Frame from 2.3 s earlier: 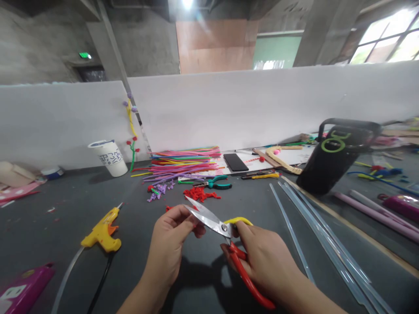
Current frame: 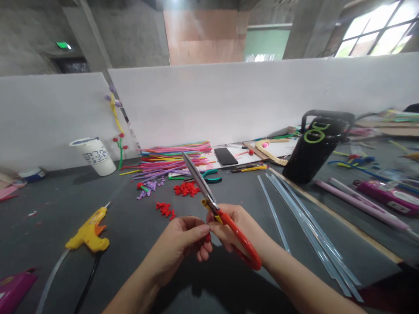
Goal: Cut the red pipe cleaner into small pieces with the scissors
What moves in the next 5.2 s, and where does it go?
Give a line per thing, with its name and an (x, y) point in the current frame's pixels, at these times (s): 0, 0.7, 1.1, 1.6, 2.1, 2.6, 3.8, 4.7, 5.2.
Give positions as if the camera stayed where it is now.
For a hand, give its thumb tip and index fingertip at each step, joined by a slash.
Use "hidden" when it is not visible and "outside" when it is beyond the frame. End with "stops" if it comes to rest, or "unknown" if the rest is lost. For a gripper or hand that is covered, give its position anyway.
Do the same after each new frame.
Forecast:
scissors with red and yellow handles: (217, 212) (215, 207) (218, 222) (216, 227) (215, 226) (214, 226) (218, 208) (224, 202) (232, 196)
small red pipe cleaner piece: (208, 235) (208, 228) (187, 208) (182, 205) (181, 204) (181, 205) (210, 233) (210, 228) (162, 207)
left hand: (209, 226)/(211, 240) (213, 231)/(209, 234) (190, 211)/(190, 214) (185, 209)/(186, 210) (186, 212)/(186, 212) (185, 211)/(186, 211) (214, 239)/(210, 241) (210, 227)/(211, 237) (163, 207)/(164, 213)
right hand: (210, 228)/(211, 230) (210, 223)/(213, 225) (210, 241)/(220, 227) (210, 244)/(222, 235) (209, 242)/(223, 234) (208, 240)/(223, 236) (210, 225)/(213, 231) (211, 215)/(215, 223) (219, 203)/(233, 216)

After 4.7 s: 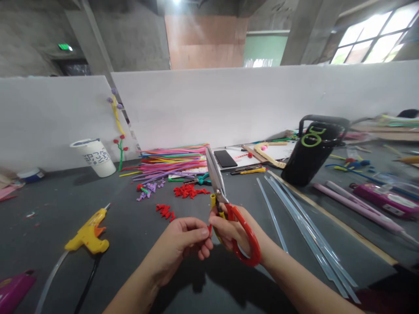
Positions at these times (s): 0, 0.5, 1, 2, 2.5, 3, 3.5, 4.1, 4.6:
scissors with red and yellow handles: (224, 204) (232, 198) (231, 199) (221, 197) (217, 201) (213, 211) (208, 215) (211, 213) (213, 228)
small red pipe cleaner piece: (210, 229) (163, 208) hidden hidden hidden hidden hidden hidden hidden
small red pipe cleaner piece: hidden hidden hidden hidden (203, 216) (203, 229) (203, 233) (194, 218) (181, 210)
left hand: (211, 228)/(211, 238) (164, 208)/(164, 215) (163, 203)/(159, 215) (208, 191)/(207, 184) (202, 213)/(204, 220) (202, 225)/(204, 235) (202, 234)/(204, 235) (197, 221)/(196, 221) (182, 213)/(183, 212)
right hand: (212, 217)/(215, 224) (220, 204)/(233, 218) (219, 206)/(231, 218) (215, 201)/(222, 209) (209, 212)/(209, 214) (205, 227)/(207, 230) (211, 232)/(211, 232) (206, 229)/(215, 230) (211, 241)/(218, 233)

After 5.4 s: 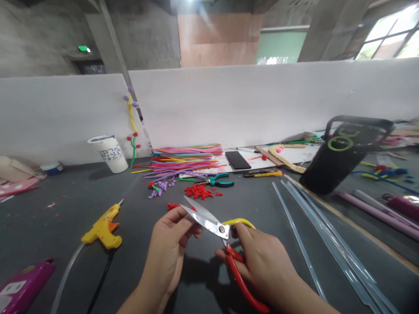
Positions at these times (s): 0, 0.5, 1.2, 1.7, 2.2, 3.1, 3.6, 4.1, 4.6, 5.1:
scissors with red and yellow handles: (225, 235) (225, 234) (227, 231) (236, 215) (232, 218) (233, 221) (230, 236) stops
small red pipe cleaner piece: (194, 210) (193, 209) (197, 208) (221, 237) (223, 240) (201, 214) (197, 212) stops
left hand: (196, 217)/(197, 219) (197, 214)/(197, 216) (199, 214)/(199, 213) (224, 238)/(225, 247) (224, 239)/(226, 243) (206, 220)/(205, 220) (200, 217)/(201, 217) stops
right hand: (224, 248)/(233, 242) (224, 247)/(234, 243) (224, 244)/(238, 247) (223, 229)/(226, 236) (225, 236)/(227, 238) (225, 238)/(231, 236) (228, 250)/(236, 245) (230, 250)/(237, 247) (228, 249)/(237, 248) (230, 251)/(239, 251)

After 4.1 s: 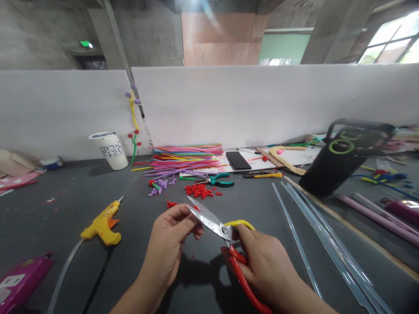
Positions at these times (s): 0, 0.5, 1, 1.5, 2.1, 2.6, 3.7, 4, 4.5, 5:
scissors with red and yellow handles: (228, 235) (227, 235) (227, 235) (240, 220) (232, 219) (226, 221) (228, 236) (227, 236) (227, 236) (240, 216)
small red pipe cleaner piece: (197, 210) (195, 209) (196, 208) (222, 234) (223, 238) (220, 235) (198, 209) (197, 208) (197, 207) (219, 230)
left hand: (199, 215)/(201, 216) (199, 213)/(199, 215) (199, 215)/(199, 214) (225, 237)/(224, 245) (225, 243)/(224, 250) (222, 240)/(224, 240) (202, 214)/(203, 216) (201, 214)/(202, 216) (200, 215)/(200, 213) (221, 231)/(221, 236)
right hand: (228, 249)/(235, 246) (227, 248)/(236, 247) (229, 250)/(238, 250) (227, 232)/(228, 238) (228, 238)/(227, 239) (227, 240)/(225, 239) (222, 253)/(234, 247) (221, 251)/(233, 247) (220, 249)/(235, 249) (227, 228)/(228, 234)

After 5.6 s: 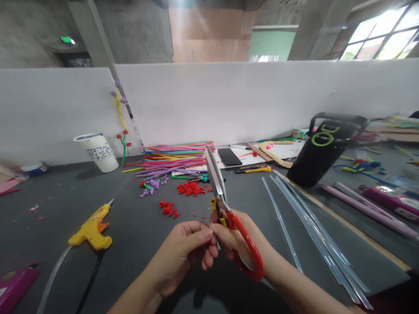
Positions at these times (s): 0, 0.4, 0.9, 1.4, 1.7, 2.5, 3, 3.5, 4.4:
scissors with red and yellow handles: (226, 210) (226, 208) (222, 212) (220, 229) (221, 231) (220, 231) (219, 231) (228, 207) (228, 207)
small red pipe cleaner piece: (213, 232) (215, 232) (211, 233) (189, 209) (187, 206) (187, 205) (186, 206) (210, 230) (214, 231)
left hand: (214, 231)/(215, 247) (215, 233)/(214, 239) (213, 234)/(211, 235) (192, 213)/(190, 214) (192, 213)/(190, 215) (191, 214)/(190, 214) (190, 215)/(188, 212) (215, 236)/(209, 238) (210, 224)/(218, 242)
right hand: (211, 228)/(214, 232) (217, 224)/(219, 229) (213, 225)/(221, 230) (216, 249)/(224, 237) (218, 249)/(226, 239) (216, 246)/(226, 241) (214, 246)/(231, 246) (214, 223)/(216, 229) (216, 222)/(218, 228)

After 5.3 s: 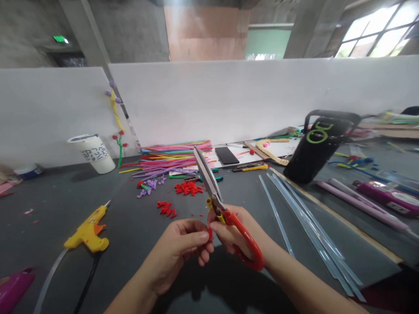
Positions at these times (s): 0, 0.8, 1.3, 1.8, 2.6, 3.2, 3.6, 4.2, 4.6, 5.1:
scissors with red and yellow handles: (221, 209) (220, 218) (215, 229) (216, 230) (215, 230) (214, 228) (214, 228) (228, 210) (221, 212) (220, 214)
small red pipe cleaner piece: (210, 234) (191, 214) (182, 209) (181, 208) (180, 211) (180, 209) (181, 211) (200, 222) (211, 238) (212, 238)
left hand: (210, 234)/(212, 239) (194, 217)/(191, 219) (182, 214)/(185, 217) (182, 214)/(184, 217) (181, 214)/(183, 215) (181, 212)/(184, 212) (181, 214)/(184, 212) (203, 225)/(201, 227) (216, 241)/(212, 244) (213, 236)/(212, 245)
right hand: (210, 225)/(212, 229) (210, 235)/(217, 226) (210, 247)/(222, 238) (210, 245)/(222, 239) (209, 244)/(223, 241) (208, 244)/(222, 240) (208, 243)/(222, 237) (215, 222)/(217, 227) (213, 232)/(216, 237) (213, 233)/(217, 238)

